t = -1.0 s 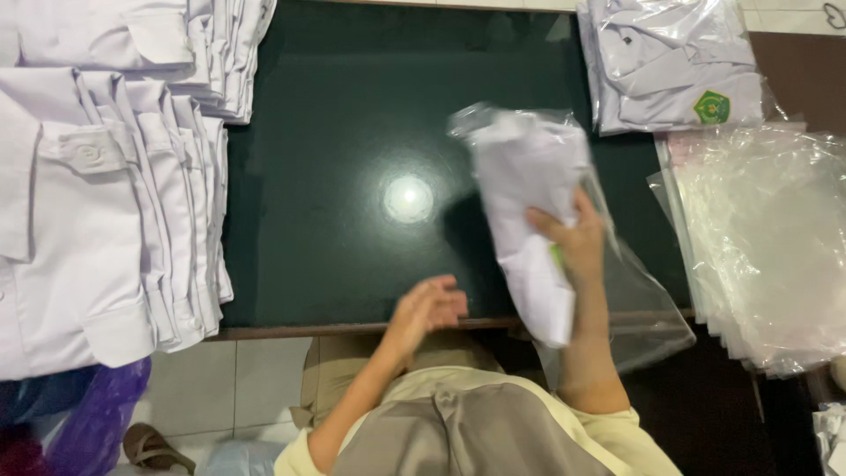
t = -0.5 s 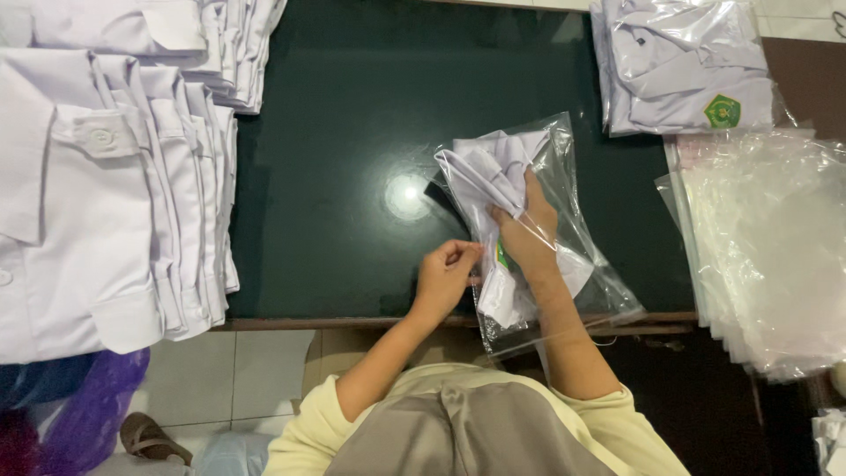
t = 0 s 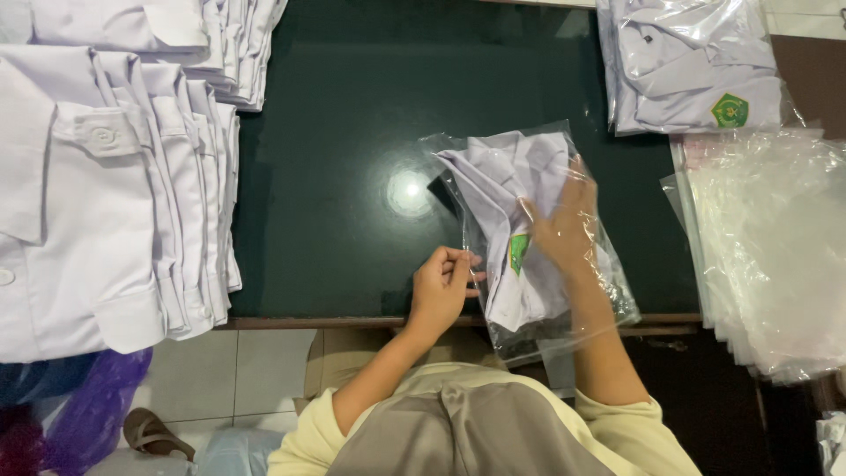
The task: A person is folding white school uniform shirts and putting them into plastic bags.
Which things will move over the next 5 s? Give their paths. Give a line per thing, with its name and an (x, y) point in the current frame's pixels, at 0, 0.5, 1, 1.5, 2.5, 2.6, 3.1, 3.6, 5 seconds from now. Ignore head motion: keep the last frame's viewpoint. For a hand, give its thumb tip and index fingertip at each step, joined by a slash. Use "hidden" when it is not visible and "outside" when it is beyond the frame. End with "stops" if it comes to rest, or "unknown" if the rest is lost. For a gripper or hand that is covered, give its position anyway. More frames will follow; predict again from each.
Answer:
folded white shirt with green badge: (526, 225) (522, 236) (519, 230) (509, 226) (505, 218) (500, 202) (443, 170) (444, 154) (443, 176)
clear plastic bag: (529, 241) (522, 241) (518, 234) (508, 232) (506, 227) (500, 211) (447, 175) (446, 161) (443, 176)
left hand: (468, 265)/(473, 267) (455, 275)/(453, 269) (477, 293)/(442, 263) (468, 289)/(435, 263) (508, 302)/(478, 286) (537, 291)/(504, 268) (484, 298)/(477, 235) (438, 261)/(454, 232) (389, 265)/(381, 277)
right hand: (518, 205)/(574, 170) (516, 224)/(529, 184) (445, 238)/(439, 203) (476, 272)/(470, 228) (490, 323)/(486, 250) (482, 312)/(493, 240) (491, 262)/(478, 259) (559, 253)/(533, 244) (534, 247)/(537, 250)

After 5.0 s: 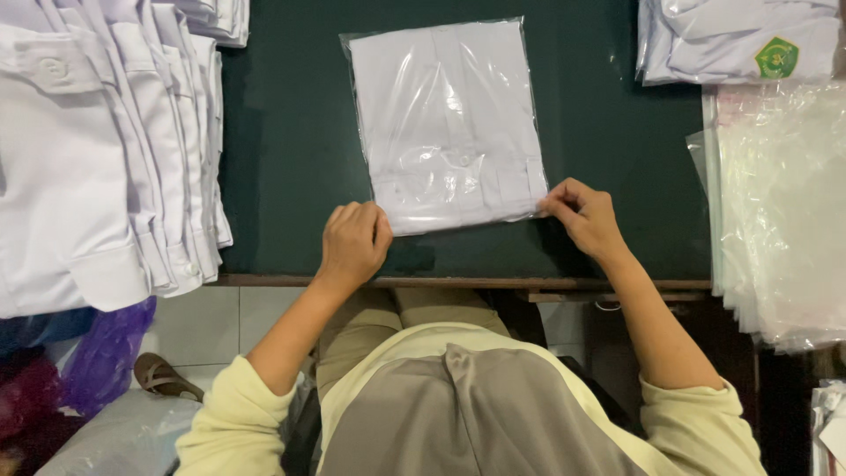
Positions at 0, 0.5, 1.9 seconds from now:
left hand: (386, 224)/(378, 236) (382, 206)/(372, 205) (418, 243)/(436, 212)
right hand: (543, 207)/(546, 211) (542, 209)/(547, 208) (511, 227)/(505, 181)

